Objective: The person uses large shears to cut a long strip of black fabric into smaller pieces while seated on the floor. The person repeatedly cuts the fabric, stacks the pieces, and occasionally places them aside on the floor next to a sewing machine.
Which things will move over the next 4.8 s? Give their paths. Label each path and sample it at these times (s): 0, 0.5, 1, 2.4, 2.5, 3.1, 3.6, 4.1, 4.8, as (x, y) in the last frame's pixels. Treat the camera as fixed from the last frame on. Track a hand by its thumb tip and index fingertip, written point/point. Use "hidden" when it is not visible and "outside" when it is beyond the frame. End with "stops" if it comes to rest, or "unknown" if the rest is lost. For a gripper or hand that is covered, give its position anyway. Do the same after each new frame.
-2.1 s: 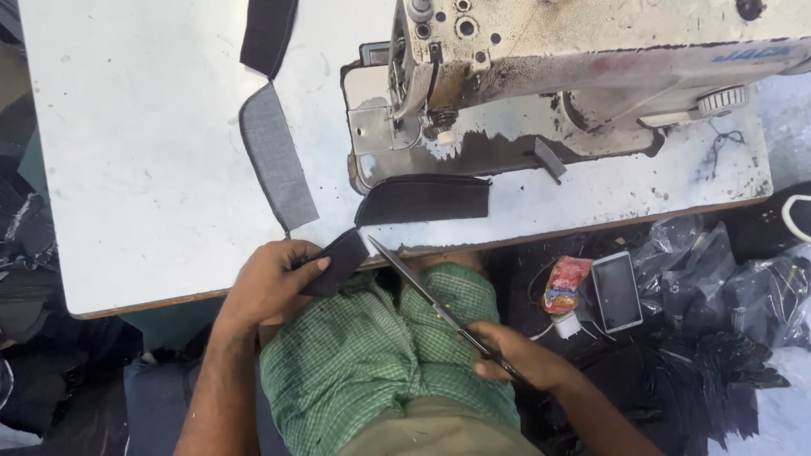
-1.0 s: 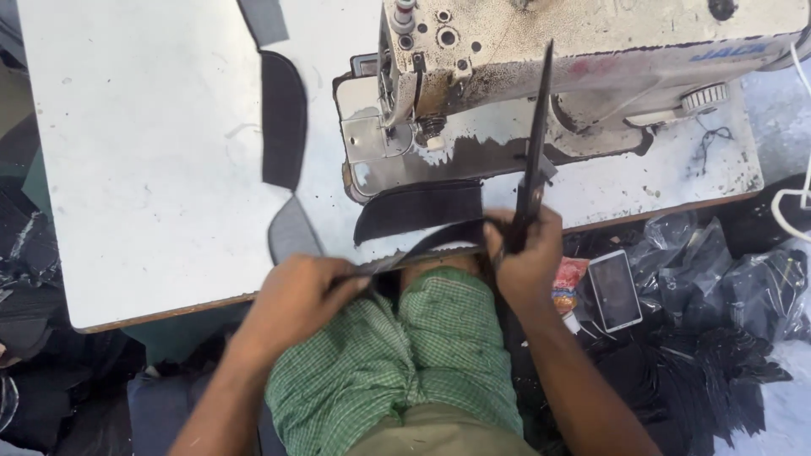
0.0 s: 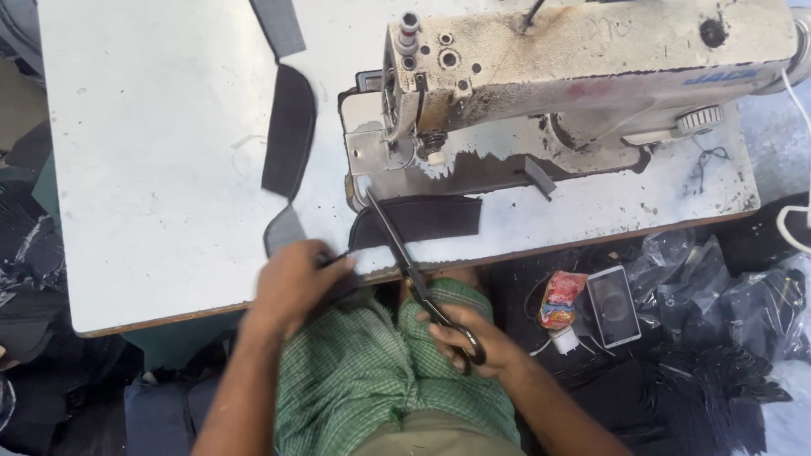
large black tailor's shears: (416, 279) (429, 314) (416, 306) (373, 210) (372, 206) (429, 319) (425, 303) (347, 246) (511, 181)
chained strip of black and grey fabric pieces: (286, 165) (275, 185) (274, 187) (293, 155) (279, 159) (285, 167) (287, 170) (306, 173) (266, 167)
left hand: (345, 257)/(326, 265) (327, 274)/(320, 280) (325, 295)/(318, 296) (341, 276)/(324, 273) (332, 284)/(320, 281) (335, 270)/(328, 269) (317, 295)/(317, 284) (285, 350)/(296, 299) (362, 253)/(353, 263)
right hand: (432, 329)/(419, 320) (455, 370)/(442, 341) (435, 364)/(435, 331) (401, 238)/(410, 208) (399, 237)/(409, 208) (463, 381)/(454, 350) (445, 366)/(442, 334) (342, 314)/(351, 274) (494, 222)/(524, 202)

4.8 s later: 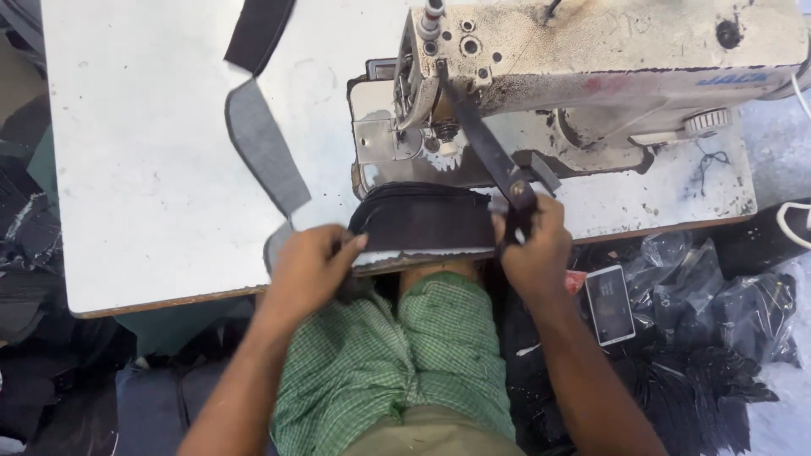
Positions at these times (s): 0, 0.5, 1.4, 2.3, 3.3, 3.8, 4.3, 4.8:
large black tailor's shears: (512, 181) (384, 202) (434, 320) (462, 234) (369, 195) (404, 245) (413, 298) (459, 294)
chained strip of black and grey fabric pieces: (271, 158) (269, 140) (277, 159) (294, 194) (297, 137) (285, 155) (287, 161) (252, 174)
left hand: (364, 248)/(354, 258) (358, 226)/(342, 236) (327, 263)/(323, 256) (321, 313)/(321, 302) (343, 251)/(325, 259) (330, 256)/(326, 255) (331, 261)/(326, 259) (290, 242)/(283, 244)
right hand: (494, 221)/(524, 201) (435, 237)/(428, 202) (468, 380)/(456, 339) (434, 305)/(447, 261) (393, 226)/(408, 198) (427, 317)/(429, 271) (438, 355)/(432, 324) (445, 336)/(464, 307)

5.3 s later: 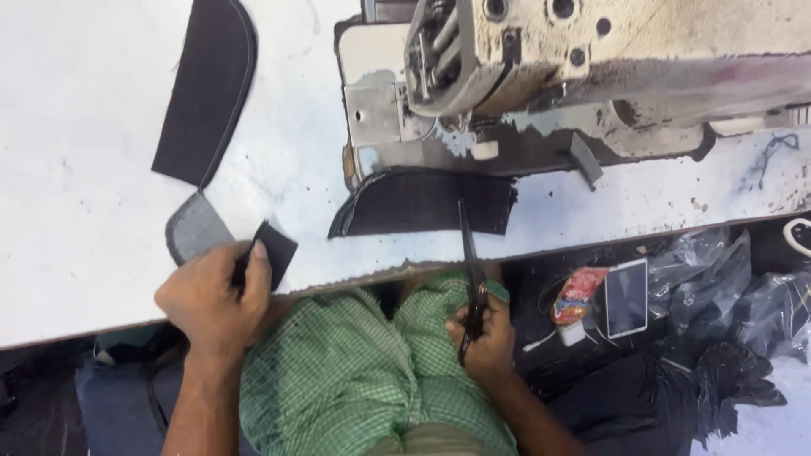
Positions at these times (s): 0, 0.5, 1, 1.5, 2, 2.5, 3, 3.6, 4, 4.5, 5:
large black tailor's shears: (475, 281) (479, 279) (502, 277) (533, 175) (349, 168) (418, 235) (433, 303) (449, 237) (569, 221) (450, 182) (355, 164)
chained strip of black and grey fabric pieces: (200, 139) (228, 144) (286, 184) (283, 87) (275, 85) (225, 170) (223, 172) (297, 153) (281, 148) (274, 104) (229, 114)
left hand: (260, 245)/(249, 247) (267, 294)/(260, 282) (334, 359)/(329, 335) (359, 210)/(338, 231) (331, 269)/(316, 247) (308, 274)/(307, 263) (304, 279)/(305, 276) (336, 323)/(350, 315) (324, 326)/(312, 310) (355, 195)/(342, 209) (313, 260)/(306, 249)
right hand: (449, 322)/(478, 292) (451, 317)/(480, 286) (438, 362)/(464, 304) (502, 215)/(550, 196) (383, 208)/(401, 164) (436, 327)/(438, 271) (453, 371)/(446, 326) (419, 330)/(440, 275) (514, 292)/(545, 252) (480, 205)/(492, 168) (390, 202)/(408, 156)

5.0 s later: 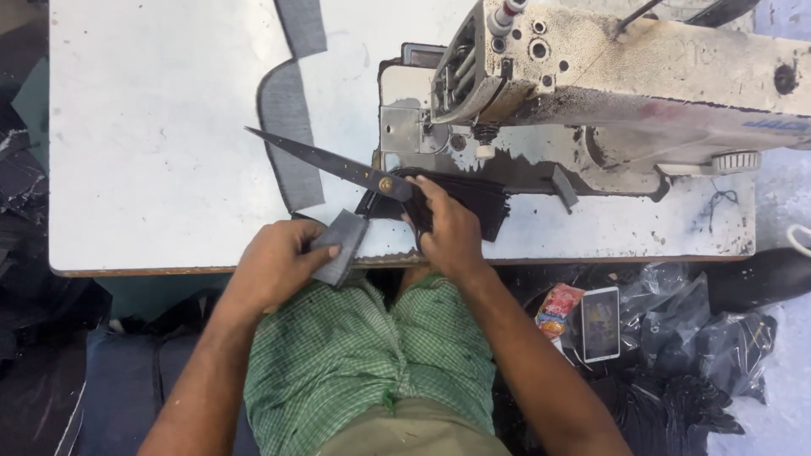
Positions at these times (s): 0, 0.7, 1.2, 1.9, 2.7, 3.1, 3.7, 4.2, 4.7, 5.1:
large black tailor's shears: (380, 182) (425, 298) (429, 251) (527, 209) (377, 179) (412, 210) (424, 296) (417, 284) (540, 226) (470, 197)
chained strip of black and grey fabric pieces: (290, 133) (295, 142) (305, 141) (312, 148) (300, 117) (295, 160) (297, 163) (310, 171) (340, 139) (369, 93)
left hand: (339, 255)/(331, 249) (336, 254)/(330, 245) (355, 289)/(355, 278) (371, 267)/(362, 264) (349, 248)/(333, 249) (329, 261)/(327, 259) (330, 264)/(331, 261) (345, 324)/(349, 316) (353, 290)/(346, 285) (372, 209)/(359, 213)
right hand: (404, 216)/(423, 179) (445, 367)/(440, 333) (417, 321)/(432, 278) (505, 251)/(531, 227) (404, 213)/(418, 173) (416, 268)/(434, 224) (447, 365)/(440, 326) (411, 350)/(422, 302) (490, 267)/(527, 243) (481, 217)/(508, 188)

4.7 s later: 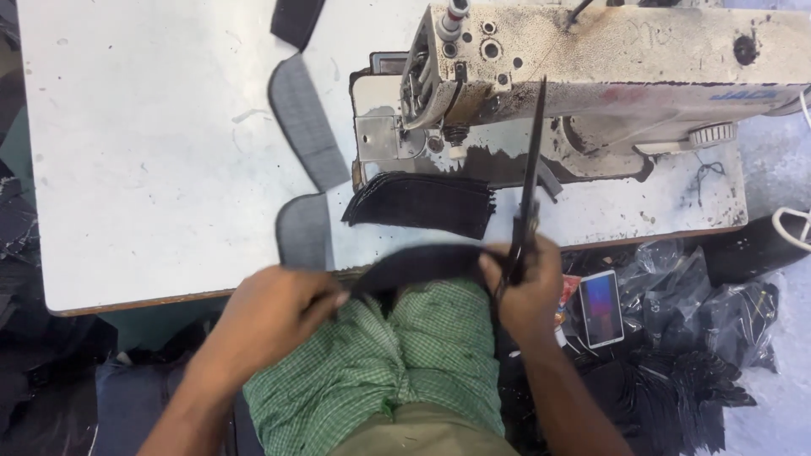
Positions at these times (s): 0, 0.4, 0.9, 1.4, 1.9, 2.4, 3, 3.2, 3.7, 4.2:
large black tailor's shears: (525, 215) (452, 194) (361, 170) (347, 176) (383, 226) (417, 305) (396, 290) (373, 272) (467, 199) (420, 194)
chained strip of black and grey fabric pieces: (317, 152) (340, 104) (337, 109) (285, 145) (281, 152) (280, 155) (270, 154) (301, 160) (281, 213) (305, 107)
left hand: (343, 297)/(337, 293) (358, 216)/(346, 222) (348, 223)/(328, 228) (323, 254)/(315, 248) (320, 252)/(317, 247) (320, 261)/(318, 252) (304, 292)/(299, 282) (340, 323)/(343, 306) (333, 290)/(320, 284) (360, 213)/(340, 233)
right hand: (480, 261)/(514, 234) (466, 213)/(487, 181) (395, 204)/(404, 167) (405, 211)/(397, 171) (402, 290)/(409, 242) (448, 365)/(436, 336) (424, 353)/(422, 312) (387, 339)/(390, 289) (452, 239)/(479, 210) (462, 208)/(469, 178)

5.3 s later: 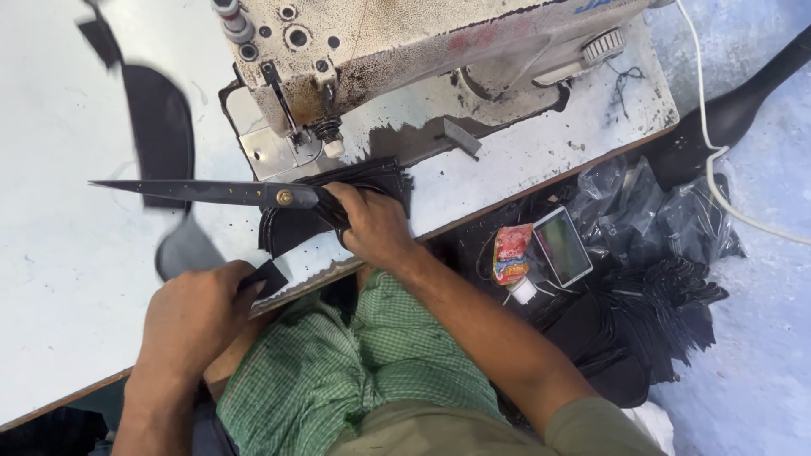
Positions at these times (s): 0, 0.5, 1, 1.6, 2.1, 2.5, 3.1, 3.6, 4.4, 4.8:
large black tailor's shears: (279, 195) (313, 216) (376, 307) (319, 284) (378, 178) (334, 175) (267, 199) (316, 240) (368, 295) (299, 293)
chained strip of black and grey fabric pieces: (162, 146) (172, 180) (169, 182) (196, 186) (216, 229) (162, 119) (161, 117) (131, 154) (135, 159) (154, 151)
left hand: (259, 285)/(245, 281) (248, 286)/(245, 281) (250, 285)/(254, 282) (282, 331)/(276, 321) (267, 307)/(244, 314) (280, 228)/(266, 252) (265, 281)/(242, 281) (240, 292)/(234, 286) (248, 309)/(246, 311) (252, 330)/(262, 301)
right hand: (351, 222)/(332, 184) (344, 265)/(350, 216) (414, 363)/(399, 320) (350, 347)/(346, 293) (387, 218)/(405, 184) (400, 188)/(381, 152) (346, 214)/(316, 181) (353, 298)/(350, 243) (402, 349)/(395, 306) (323, 359)/(314, 302)

